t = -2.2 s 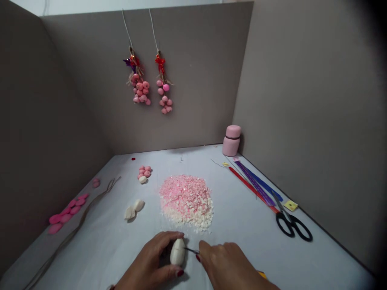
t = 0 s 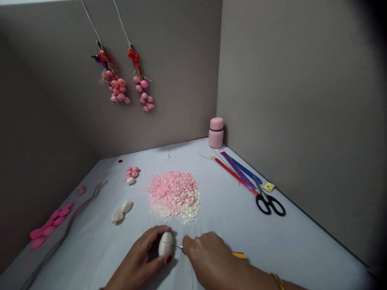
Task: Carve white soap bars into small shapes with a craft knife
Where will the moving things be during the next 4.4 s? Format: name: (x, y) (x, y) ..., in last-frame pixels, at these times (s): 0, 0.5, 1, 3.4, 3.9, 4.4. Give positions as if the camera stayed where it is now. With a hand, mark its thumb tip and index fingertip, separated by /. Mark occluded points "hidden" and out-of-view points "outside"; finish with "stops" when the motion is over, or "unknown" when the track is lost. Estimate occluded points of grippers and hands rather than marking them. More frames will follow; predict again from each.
yellow craft knife: (209, 251) (207, 251) (211, 251) hidden hidden (200, 246)
left hand: (169, 255)/(171, 231) (169, 255)/(172, 231) (169, 252)/(170, 230) (179, 268)/(174, 236) (178, 267)/(174, 237) (176, 262)/(175, 240)

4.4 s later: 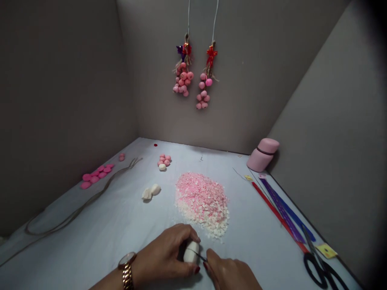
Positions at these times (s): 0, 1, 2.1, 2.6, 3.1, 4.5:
yellow craft knife: (219, 269) (221, 276) (235, 289) (235, 289) (242, 287) (216, 275)
left hand: (195, 272)/(199, 249) (196, 273)/(199, 249) (194, 270)/(199, 246) (195, 267)/(200, 247) (198, 267)/(200, 246) (200, 283)/(200, 246)
right hand: (212, 261)/(208, 268) (220, 271)/(211, 273) (218, 286)/(210, 277) (218, 288)/(208, 278) (228, 287)/(217, 278) (211, 270)/(201, 265)

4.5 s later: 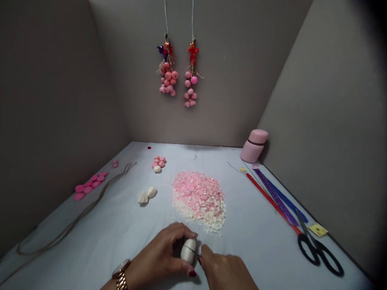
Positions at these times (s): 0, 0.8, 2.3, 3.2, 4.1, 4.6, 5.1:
yellow craft knife: (216, 268) (219, 269) (232, 279) (236, 279) (235, 283) stops
left hand: (200, 278)/(198, 242) (199, 270)/(202, 248) (195, 263)/(202, 244) (190, 257)/(197, 242) (191, 260)/(198, 242) stops
right hand: (212, 264)/(202, 261) (217, 267)/(207, 266) (211, 270)/(208, 269) (230, 288)/(216, 276) (225, 287)/(209, 274) outside/(209, 274) (226, 289)/(209, 272)

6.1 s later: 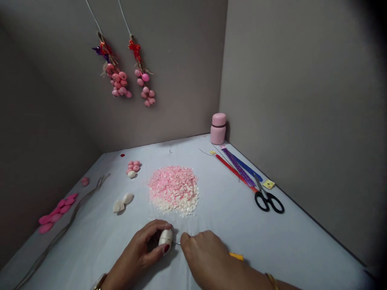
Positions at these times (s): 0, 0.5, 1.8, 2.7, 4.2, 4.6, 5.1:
right hand: (198, 256)/(187, 253) (193, 249)/(188, 248) (202, 256)/(188, 249) (191, 246)/(189, 249) (202, 254)/(189, 248) (198, 255)/(188, 250) (195, 257)/(186, 253)

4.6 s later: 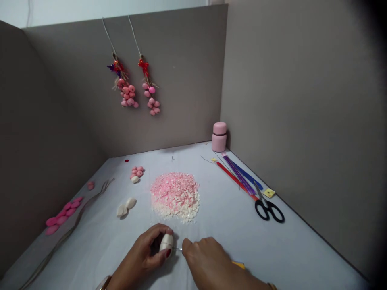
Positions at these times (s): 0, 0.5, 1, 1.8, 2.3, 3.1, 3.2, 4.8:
yellow craft knife: (209, 257) (208, 257) (209, 230) (203, 220) (199, 226) (201, 239) (200, 239) hidden
left hand: (171, 247)/(174, 237) (171, 248)/(174, 238) (170, 249)/(170, 237) (168, 243)/(162, 242) (161, 254)/(166, 229) (167, 260)/(169, 232) (168, 259)/(169, 232) (167, 263)/(166, 235)
right hand: (198, 262)/(188, 257) (195, 264)/(186, 260) (200, 227)/(197, 232) (194, 214)/(190, 219) (190, 220)/(184, 226) (185, 237)/(184, 248) (185, 237)/(184, 246) unknown

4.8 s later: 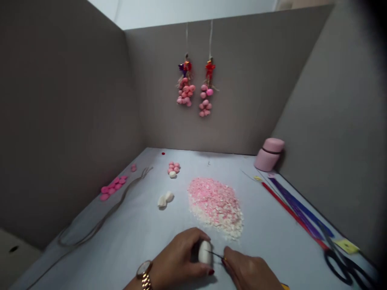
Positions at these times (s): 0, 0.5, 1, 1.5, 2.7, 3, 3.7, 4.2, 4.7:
yellow craft knife: hidden (244, 270) (249, 280) (249, 275) (244, 277) (246, 278) (248, 278) (246, 278) (250, 280)
left hand: (213, 277)/(211, 245) (210, 267)/(215, 243) (209, 266)/(214, 243) (209, 264)/(213, 241) (209, 266)/(213, 242) (209, 265)/(212, 242) (211, 265)/(214, 242) stops

